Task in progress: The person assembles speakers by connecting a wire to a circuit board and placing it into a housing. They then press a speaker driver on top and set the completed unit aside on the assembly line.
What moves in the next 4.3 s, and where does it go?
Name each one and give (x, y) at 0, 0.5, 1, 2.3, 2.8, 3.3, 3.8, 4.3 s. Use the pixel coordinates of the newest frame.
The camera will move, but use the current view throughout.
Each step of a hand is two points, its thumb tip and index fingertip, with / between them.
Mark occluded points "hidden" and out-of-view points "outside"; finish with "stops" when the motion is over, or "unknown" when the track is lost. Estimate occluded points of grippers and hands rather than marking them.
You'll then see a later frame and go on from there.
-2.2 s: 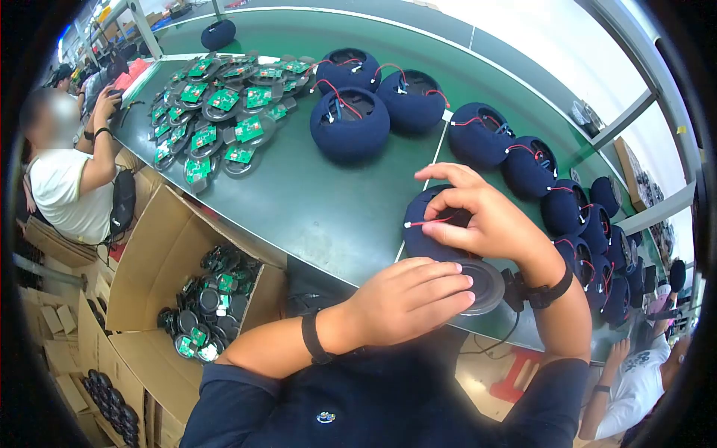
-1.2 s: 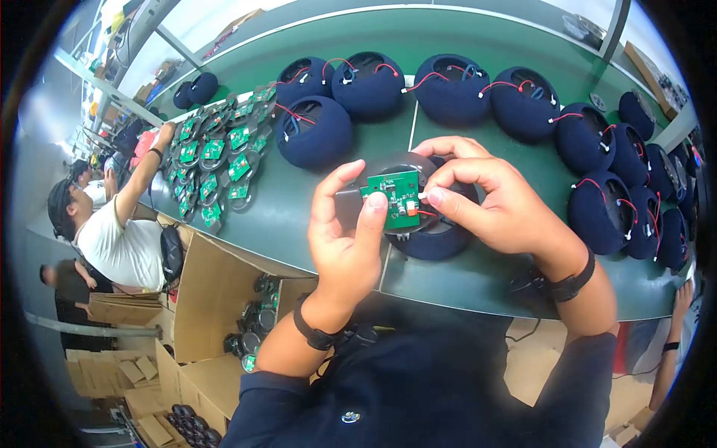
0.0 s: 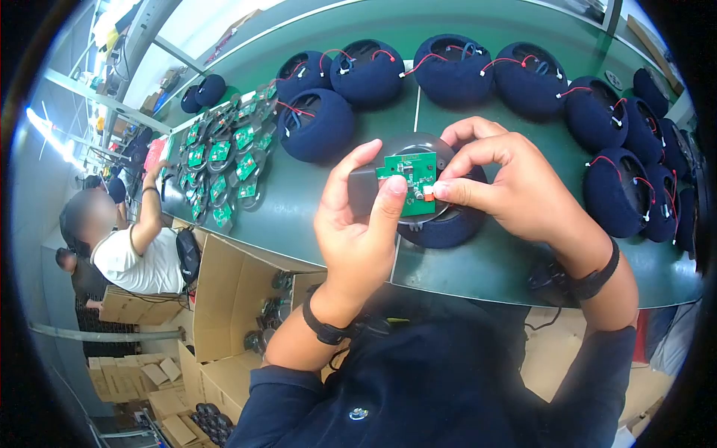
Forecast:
round cover with green circuit board: (410, 181) (400, 184) (400, 188) (401, 189) (404, 179) (404, 177) (405, 175) (417, 154)
left hand: (403, 186)/(380, 146) (375, 180)/(359, 152) (375, 185)/(361, 158) (379, 192)/(363, 161) (378, 173)/(368, 144) (375, 162)/(370, 139) (378, 165)/(371, 137) (394, 165)/(400, 123)
right hand: (439, 196)/(445, 187) (532, 95)/(515, 95) (569, 161)/(559, 147) (551, 112)/(544, 105) (532, 104)/(511, 73) (442, 191)/(449, 174) (444, 180)/(449, 168) (474, 116)/(444, 99)

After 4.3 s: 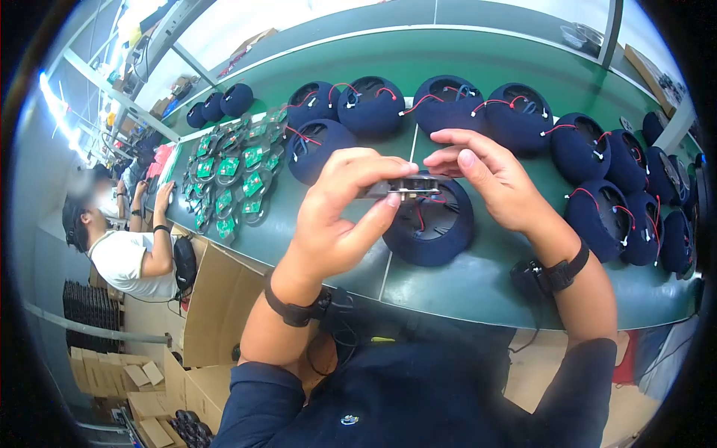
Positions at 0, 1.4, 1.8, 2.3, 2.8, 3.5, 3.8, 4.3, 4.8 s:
navy round speaker housing: (429, 224) (434, 212) (435, 214) (409, 216) (507, 77) (517, 71) (534, 71) stops
round cover with green circuit board: (408, 186) (442, 206) (434, 203) (410, 198) (504, 43) (520, 56) (527, 49) stops
small gray perforated disc: hidden hidden hidden (423, 41) (419, 69) (435, 74) stops
left hand: (387, 194)/(394, 160) (428, 189)/(419, 184) (417, 219)/(423, 202) (409, 40)/(406, 36) (404, 63)/(407, 63) (403, 39)/(388, 41) (390, 144)/(370, 140) (402, 231)/(391, 244) (404, 235)/(388, 248)
right hand: (457, 155)/(434, 139) (425, 244)/(435, 147) (425, 243)/(437, 158) (402, 247)/(417, 170) (502, 75)/(513, 19) (523, 78)/(525, 47) (565, 79)/(558, 42) (517, 339)/(517, 347) (457, 350)/(459, 353)

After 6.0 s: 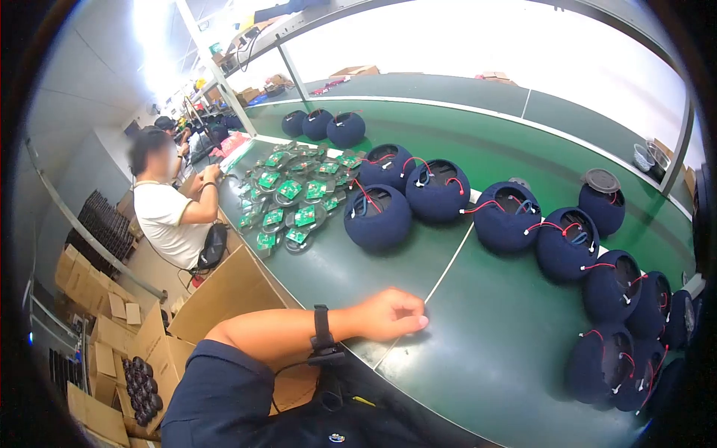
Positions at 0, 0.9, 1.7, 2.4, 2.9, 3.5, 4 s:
navy round speaker housing: (378, 217) (380, 217) (441, 314) stops
round cover with green circuit board: hidden hidden hidden (324, 224) (358, 276) (372, 281) (395, 300)
left hand: (426, 323)/(410, 328) (378, 245)/(367, 218) (315, 216)/(313, 207) (317, 231)/(317, 220) (345, 281)/(359, 277) (354, 277)/(363, 263) (355, 309)/(383, 288)
right hand: (443, 414)/(442, 412) outside/(496, 447) (438, 334)/(442, 321) (439, 305)/(451, 306) (435, 311)/(436, 300) (423, 301)/(426, 296) (441, 295)/(439, 289)

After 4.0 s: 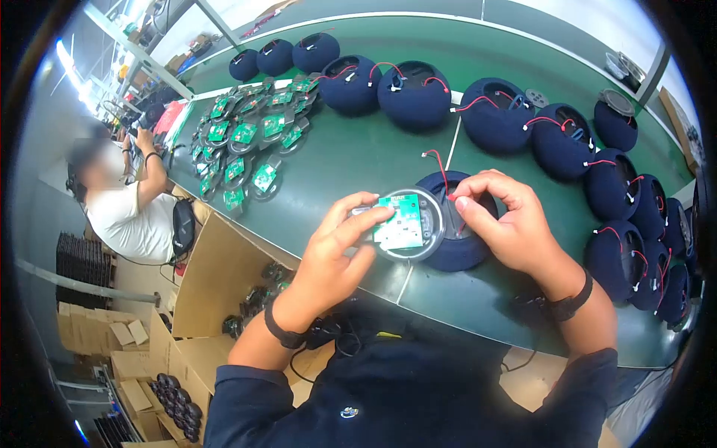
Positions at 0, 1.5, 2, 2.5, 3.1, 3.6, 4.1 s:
round cover with green circuit board: (406, 223) (443, 212) (431, 237) (445, 241) (431, 215) (436, 216) (441, 216)
left hand: (361, 245)/(389, 212) (429, 233)/(412, 190) (419, 267)/(390, 227) (432, 262)/(420, 219) (416, 226)/(403, 183) (423, 226)/(409, 180) (432, 229)/(417, 178)
right hand: (461, 207)/(456, 200) (472, 230)/(471, 224) (477, 208)/(474, 197) (472, 165)/(459, 162) (480, 205)/(474, 197) (470, 236)/(468, 229) (468, 232)/(470, 226)

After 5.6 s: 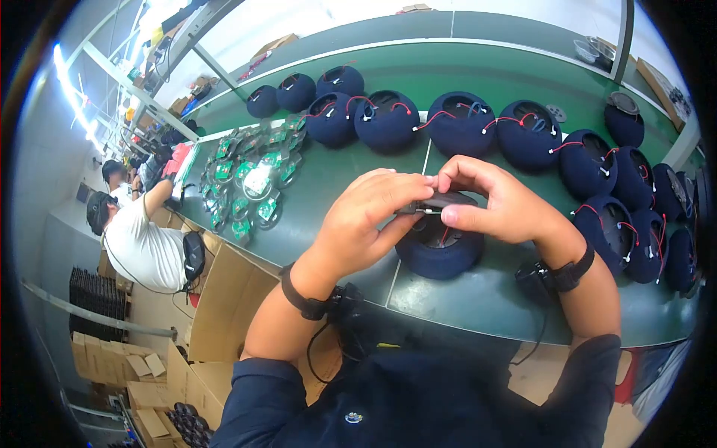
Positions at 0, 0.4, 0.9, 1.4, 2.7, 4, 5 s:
navy round speaker housing: (439, 237) (436, 235) (446, 234) (441, 236) (434, 231) (540, 88) (561, 95)
round cover with green circuit board: (435, 206) (439, 220) (457, 228) (445, 222) (441, 223) (540, 70) (563, 80)
navy round speaker housing: (341, 83) (341, 83) (341, 83) (341, 83) (341, 83) (341, 83) (357, 79)
left hand: (406, 217)/(425, 193) (413, 231)/(417, 197) (439, 205)/(427, 195) (413, 229)/(414, 216) (412, 121)/(393, 140) (394, 161)/(378, 180) (397, 168)/(398, 175)
right hand: (445, 220)/(442, 191) (437, 259)/(421, 175) (439, 263)/(419, 178) (438, 263)/(425, 177) (419, 266)/(433, 183) (526, 81)/(534, 57) (362, 83)/(369, 70)

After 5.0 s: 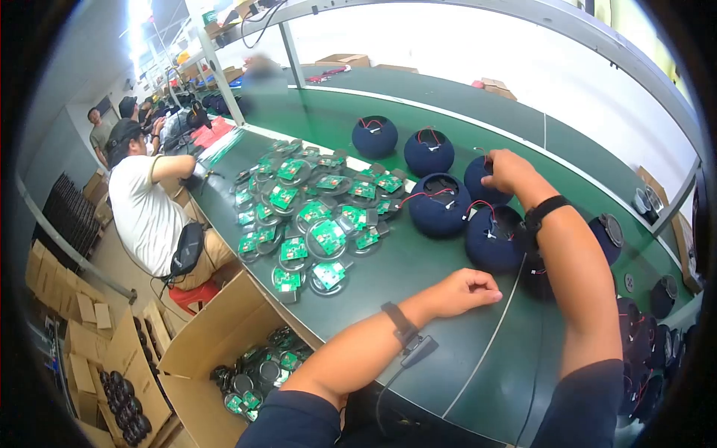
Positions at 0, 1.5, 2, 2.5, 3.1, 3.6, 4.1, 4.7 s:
navy round speaker housing: (486, 179) (510, 384) (500, 386) (521, 380) stops
round cover with green circuit board: hidden hidden hidden (335, 232) (423, 335) (436, 344) (463, 345) (441, 341)
left hand: (499, 299)/(494, 304) (496, 294)/(492, 293) (483, 389)/(485, 356) (342, 243)/(326, 207) (434, 331)/(440, 298) (425, 315)/(453, 311) (445, 359)/(457, 331) (433, 351)/(433, 313)
right hand: (485, 183)/(493, 169) (504, 399)/(524, 377) (540, 394)/(554, 377) (519, 408)/(553, 372) (519, 402)/(534, 384) (525, 383)/(527, 371) (521, 383)/(522, 375) (524, 389)/(523, 385)

